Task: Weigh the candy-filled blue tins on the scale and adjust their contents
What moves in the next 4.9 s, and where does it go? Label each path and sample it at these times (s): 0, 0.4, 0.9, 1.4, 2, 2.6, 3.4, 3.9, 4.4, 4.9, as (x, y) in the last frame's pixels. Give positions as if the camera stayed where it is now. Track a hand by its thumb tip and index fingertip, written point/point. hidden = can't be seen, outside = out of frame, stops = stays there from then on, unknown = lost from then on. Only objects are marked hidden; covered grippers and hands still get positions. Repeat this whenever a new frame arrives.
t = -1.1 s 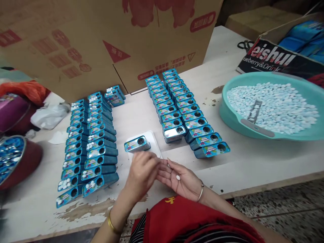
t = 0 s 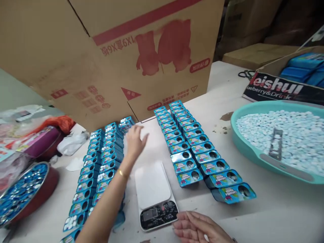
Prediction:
blue candy tin: (126, 128) (126, 127) (152, 179) (148, 181) stops
left hand: (148, 137)/(145, 130) (130, 127)/(130, 127) (152, 177)/(149, 179) outside (184, 235)/(189, 228) (153, 198)/(149, 181) unknown

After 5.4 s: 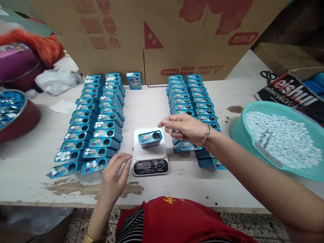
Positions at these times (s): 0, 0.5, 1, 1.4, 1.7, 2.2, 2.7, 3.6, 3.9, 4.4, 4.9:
blue candy tin: (150, 138) (150, 138) (150, 138) (153, 137) (192, 160) (191, 154) stops
blue candy tin: (134, 80) (134, 80) (134, 80) (134, 80) (134, 80) (135, 77) (140, 93) (148, 138) (148, 138) (148, 138) (154, 141)
handful of white candies: hidden hidden (194, 192) (195, 193) (195, 192) hidden hidden (192, 194) (190, 196) (161, 169) (161, 159)
left hand: (130, 162)/(133, 158) (131, 161)/(134, 158) (144, 142)/(145, 132) (155, 145)/(156, 133) (190, 165)/(196, 155) (145, 81)/(143, 73) (145, 91)/(140, 93) (192, 204)/(193, 201) (188, 206)/(188, 204) (145, 148)/(135, 128) (146, 150)/(157, 145)
right hand: (159, 123)/(157, 127) (157, 127)/(153, 131) (186, 181)/(178, 181) (188, 180)/(182, 185) (188, 178)/(181, 184) unknown

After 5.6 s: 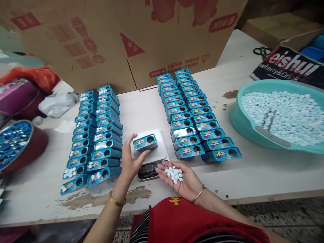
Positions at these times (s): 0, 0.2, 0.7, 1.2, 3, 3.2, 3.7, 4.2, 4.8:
handful of white candies: (174, 174) (183, 181) (190, 189) (182, 179) (212, 184) (206, 193) (201, 187) (195, 182) (186, 179)
left hand: (146, 151)/(136, 137) (174, 182)/(177, 174) (181, 191)/(186, 189) (177, 179)/(180, 180) (166, 154)/(166, 153) (145, 143)/(144, 142) (127, 147)/(129, 144) (165, 169)/(168, 160) (169, 167)/(172, 167)
right hand: (171, 163)/(163, 163) (177, 167)/(170, 165) (181, 175)/(177, 172) (174, 165)/(170, 162) (202, 171)/(198, 173) (195, 180)/(194, 180) (195, 178)/(189, 175) (192, 173)/(184, 170) (182, 168)/(173, 164)

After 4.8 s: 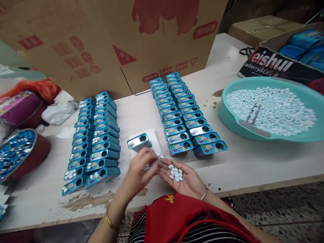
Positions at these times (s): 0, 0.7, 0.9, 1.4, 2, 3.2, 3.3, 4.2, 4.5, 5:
blue candy tin: (139, 142) (139, 142) (139, 142) (143, 144) (191, 159) (187, 158) stops
blue candy tin: (102, 176) (102, 176) (102, 176) (102, 176) (102, 176) (140, 142) stops
handful of white candies: (176, 173) (190, 181) (190, 181) (190, 181) (196, 190) (184, 188) (182, 186) (179, 190) (174, 188) (164, 168)
left hand: (157, 161)/(160, 161) (124, 142)/(125, 139) (126, 141)/(127, 139) (147, 150)/(145, 140) (185, 168)/(182, 153) (146, 143)/(143, 138) (137, 147)/(135, 143) (154, 193)/(156, 193) (169, 191)/(170, 190) (155, 172)/(160, 160)
right hand: (172, 163)/(163, 160) (183, 172)/(178, 170) (184, 172)/(178, 171) (182, 169)/(177, 172) (184, 178)/(182, 184) (173, 175)/(168, 179) (172, 176)/(166, 180) (169, 179)/(165, 183) (165, 176)/(165, 181) (160, 152)/(151, 153)

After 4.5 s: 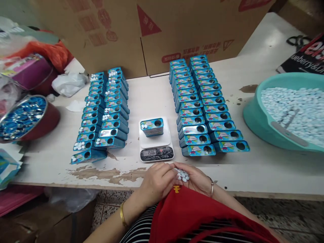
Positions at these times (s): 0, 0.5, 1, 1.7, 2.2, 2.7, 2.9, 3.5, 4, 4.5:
handful of white candies: (182, 175) (177, 154) (176, 153) (177, 139) (185, 173) (182, 171) (179, 160) (178, 159) (182, 171) (183, 173)
left hand: (176, 178)/(178, 176) (167, 157)/(175, 146) (168, 152)/(174, 150) (157, 121)/(159, 117) (176, 173)/(179, 172) (172, 170)/(176, 171) (169, 158)/(172, 160) (146, 119)/(149, 116) (154, 133)/(159, 121) (123, 123)/(125, 116)
right hand: (174, 163)/(172, 167) (174, 138)/(165, 138) (169, 140)/(166, 138) (176, 128)/(169, 124) (177, 159)/(176, 159) (176, 159)/(173, 158) (173, 148)/(172, 146) (175, 148)/(163, 146) (176, 160)/(164, 159) (176, 166)/(165, 161)

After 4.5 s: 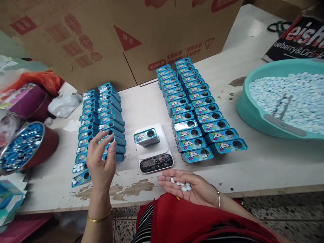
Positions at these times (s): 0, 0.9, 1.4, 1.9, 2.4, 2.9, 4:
blue candy tin: (146, 138) (146, 137) (144, 79) (146, 81) stops
blue candy tin: (117, 158) (117, 158) (117, 158) (117, 158) (112, 162) (150, 137) (146, 138)
handful of white candies: (183, 185) (180, 186) (179, 185) (178, 184) (179, 198) (182, 187) (179, 182)
left hand: (115, 144)/(116, 136) (147, 140)/(145, 128) (145, 77)/(143, 73) (122, 127)/(122, 121) (117, 162)/(116, 163) (156, 146)/(155, 141) (166, 183)/(170, 183)

